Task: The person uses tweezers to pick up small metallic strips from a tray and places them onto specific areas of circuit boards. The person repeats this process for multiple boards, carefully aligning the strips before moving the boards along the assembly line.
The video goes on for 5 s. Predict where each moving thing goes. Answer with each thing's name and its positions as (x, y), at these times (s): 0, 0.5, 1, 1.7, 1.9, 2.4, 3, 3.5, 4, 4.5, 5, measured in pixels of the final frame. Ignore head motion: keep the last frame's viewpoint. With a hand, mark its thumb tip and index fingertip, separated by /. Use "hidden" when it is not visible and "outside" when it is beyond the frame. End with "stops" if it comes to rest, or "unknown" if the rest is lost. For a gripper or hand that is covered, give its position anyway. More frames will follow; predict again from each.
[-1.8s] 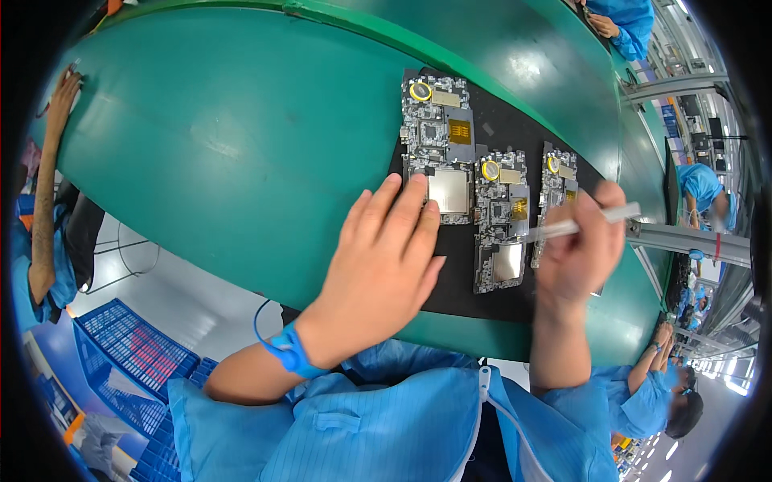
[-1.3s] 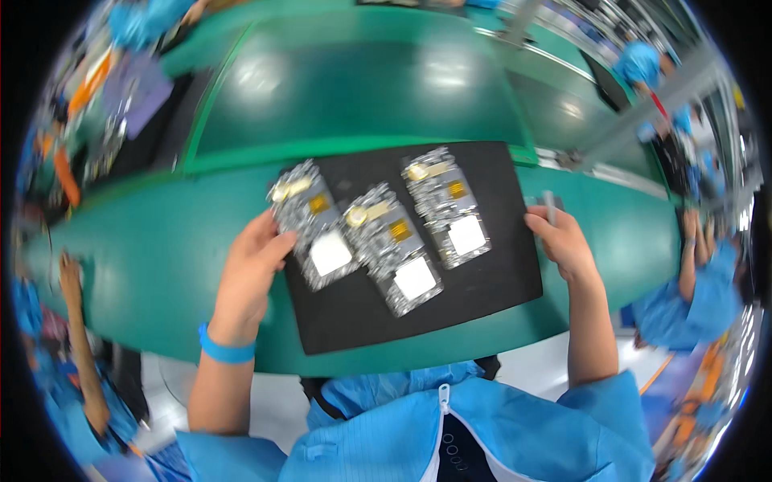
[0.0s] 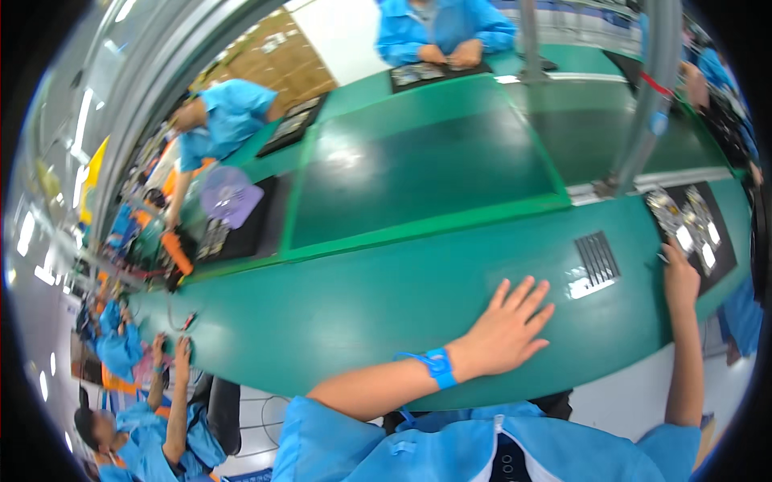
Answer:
metal tweezers: (662, 255) (643, 201) (609, 260) (614, 265) (613, 264) (620, 204) (605, 198) (575, 210) (533, 242) (531, 267) (531, 264)
black foam tray with three circuit boards: (692, 234) (704, 220) stops
black foam tray with three circuit boards: (437, 74) (437, 74) (437, 74) (437, 74) (437, 74) (437, 74) (450, 137) (442, 281) stops
small black adhesive strip: hidden hidden (571, 288) (573, 286) (572, 286) (584, 200) hidden hidden (489, 259) (486, 288) (488, 286)
left hand: (541, 342)/(551, 305) (518, 336)/(517, 295) (559, 305)/(566, 278) unknown
right hand: (672, 265)/(669, 250) (632, 205)/(615, 205) (594, 251)/(601, 261) (594, 259)/(603, 268) (592, 259)/(602, 267) (624, 185)/(618, 196) (599, 181)/(593, 193) (580, 199)/(575, 210) (522, 235)/(532, 240) (517, 263)/(528, 261) (518, 260)/(529, 257)

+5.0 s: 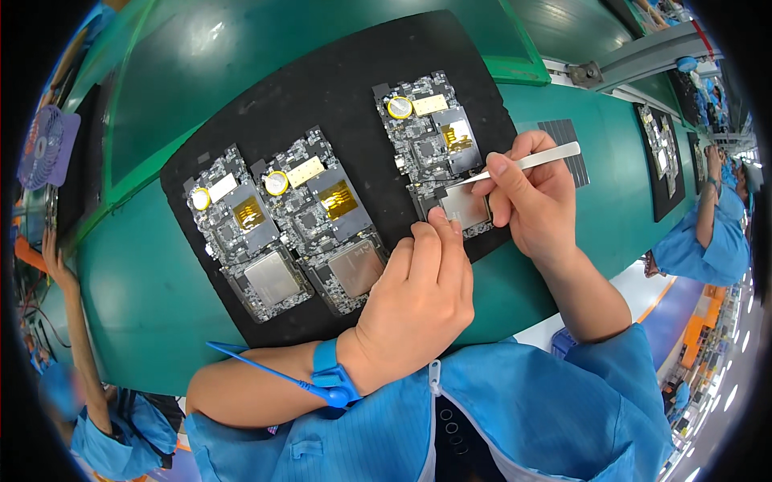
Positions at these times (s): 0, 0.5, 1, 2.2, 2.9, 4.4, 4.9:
metal tweezers: (516, 165) (517, 168) (516, 175) (599, 145) (582, 116) (413, 230) (415, 232)
small black adhesive strip: hidden hidden hidden hidden (532, 122) (339, 254) (339, 254)
left hand: (446, 268)/(447, 231) (447, 263)/(447, 230) (444, 255)/(447, 230) (462, 278)/(465, 227) (555, 208)/(552, 154) (386, 313)/(367, 285) (385, 314)/(368, 285)
right hand: (499, 157)/(509, 152) (496, 161)/(509, 156) (489, 170)/(508, 163) (594, 132)/(595, 135) (570, 105)/(577, 108) (392, 224)/(416, 217) (393, 223)/(416, 214)

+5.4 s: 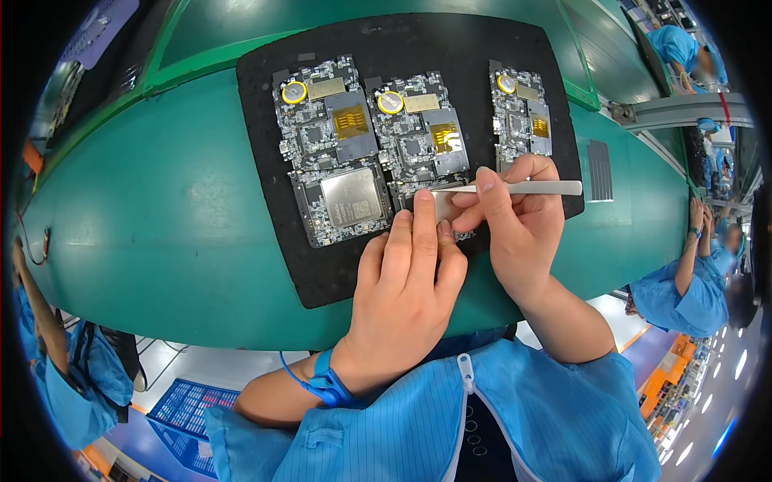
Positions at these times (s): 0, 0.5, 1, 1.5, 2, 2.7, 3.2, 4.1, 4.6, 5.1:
metal tweezers: (507, 188) (504, 207) (506, 217) (630, 154) (618, 149) (631, 143) (413, 137) (412, 142) (412, 146) (408, 168)
small black adhesive strip: hidden hidden hidden hidden (580, 146) (589, 126) (325, 178) stops
left hand: (440, 262)/(438, 231) (438, 282)/(437, 232) (438, 280)/(437, 231) (579, 254)/(597, 208) (585, 218)/(589, 174) (583, 256)/(591, 209) (378, 263)/(354, 211) (370, 256)/(354, 212) (367, 264)/(352, 217) (370, 270)/(357, 215)
right hand: (488, 175)/(506, 174) (478, 201)/(500, 194) (479, 208)/(501, 202) (630, 142)/(626, 146) (611, 138)/(611, 141) (629, 134)/(626, 132) (388, 129)/(407, 121) (382, 137)/(405, 128) (376, 142)/(403, 133) (371, 170)/(397, 156)

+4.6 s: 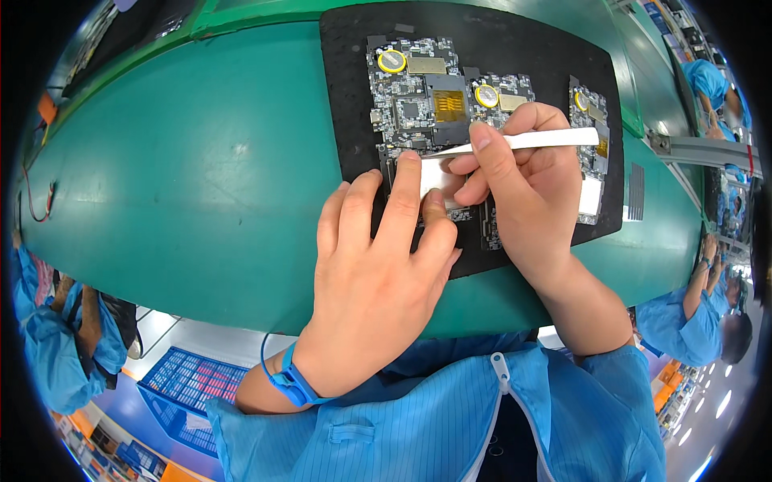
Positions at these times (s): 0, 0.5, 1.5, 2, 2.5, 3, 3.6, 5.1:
metal tweezers: (511, 142) (511, 163) (511, 174) (634, 180) (631, 174) (640, 191) hidden hidden
black foam tray with three circuit boards: (482, 137) (482, 137) (482, 137) (482, 137) (495, 134) (510, 129) (575, 184) (660, 218)
left hand: (435, 254)/(432, 203) (435, 260)/(439, 201) (430, 259)/(437, 203) (437, 254)/(444, 204) (323, 141)/(335, 150) (373, 93)/(376, 109) (496, 200)/(529, 173) (469, 213)/(501, 181)
right hand: (479, 130)/(501, 127) (475, 157)/(497, 149) (463, 166)/(489, 164) (641, 150)/(640, 152) (632, 180)/(624, 177) (619, 190)/(619, 189) (648, 249)/(649, 253) (635, 210)/(644, 215)

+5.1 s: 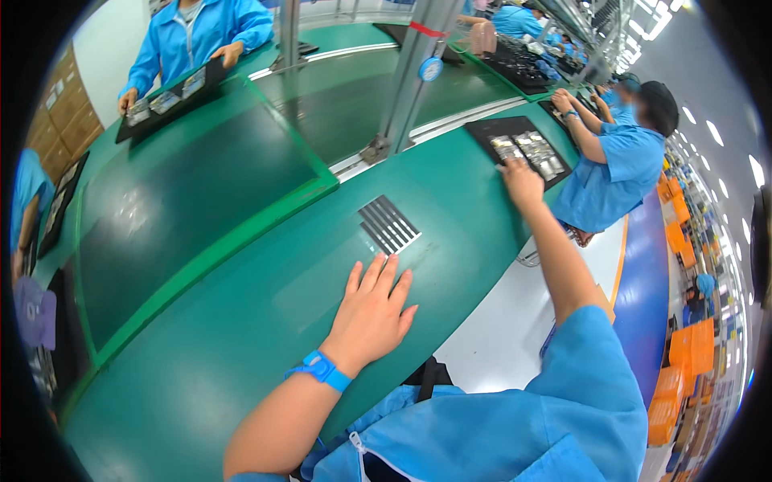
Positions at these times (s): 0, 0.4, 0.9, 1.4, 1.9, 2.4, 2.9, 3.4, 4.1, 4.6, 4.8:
metal tweezers: hidden (403, 182) (363, 204) (361, 205) (383, 178) (398, 172) (368, 190) (320, 290) (334, 316) stops
black foam tray with three circuit boards: (171, 100) (171, 100) (171, 100) (171, 100) (181, 151) (173, 190) (245, 352) (253, 352) stops
small black adhesive strip: hidden hidden (330, 242) (328, 242) (341, 194) (363, 182) (339, 205) (294, 330) (297, 345) stops
left hand: (410, 310)/(408, 272) (379, 307)/(348, 269) (367, 292)/(346, 253) unknown
right hand: (503, 168)/(512, 162) (407, 150)/(389, 190) (348, 197)/(357, 204) (348, 199)/(356, 203) (385, 161)/(383, 169) (406, 156)/(400, 164) (374, 171)/(372, 180) (312, 270)/(321, 277) (323, 307)/(342, 302) stops

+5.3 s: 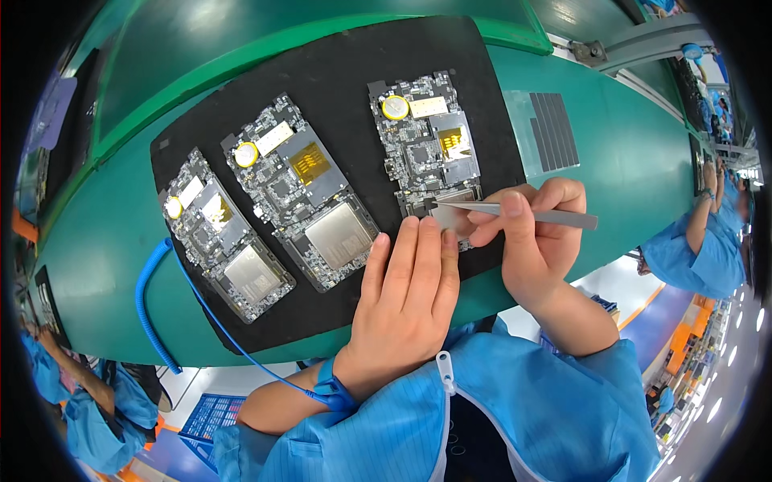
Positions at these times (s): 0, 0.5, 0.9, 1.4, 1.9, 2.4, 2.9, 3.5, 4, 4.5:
metal tweezers: (517, 212) (509, 234) (589, 131) (587, 125) (586, 126) (398, 180) (399, 195) (403, 199) (396, 221) (415, 252)
small black adhesive strip: hidden hidden hidden (533, 124) (529, 120) (322, 225) (319, 226) stops
left hand: (439, 278)/(443, 241) (444, 274)/(443, 243) (483, 261)/(489, 217) (546, 217)/(546, 159) (544, 262)/(543, 199) (389, 297)/(356, 256) (390, 295)/(356, 259) (386, 290)/(356, 258) (385, 305)/(356, 258) (377, 303)/(348, 262)
right hand: (505, 203)/(530, 203) (480, 222)/(513, 225) (599, 114)/(594, 121) (586, 111)/(589, 119) (601, 109)/(597, 118) (377, 166)/(409, 163) (382, 180)/(417, 172) (379, 185)/(415, 181) (373, 220)/(406, 211) (397, 248)/(433, 236)

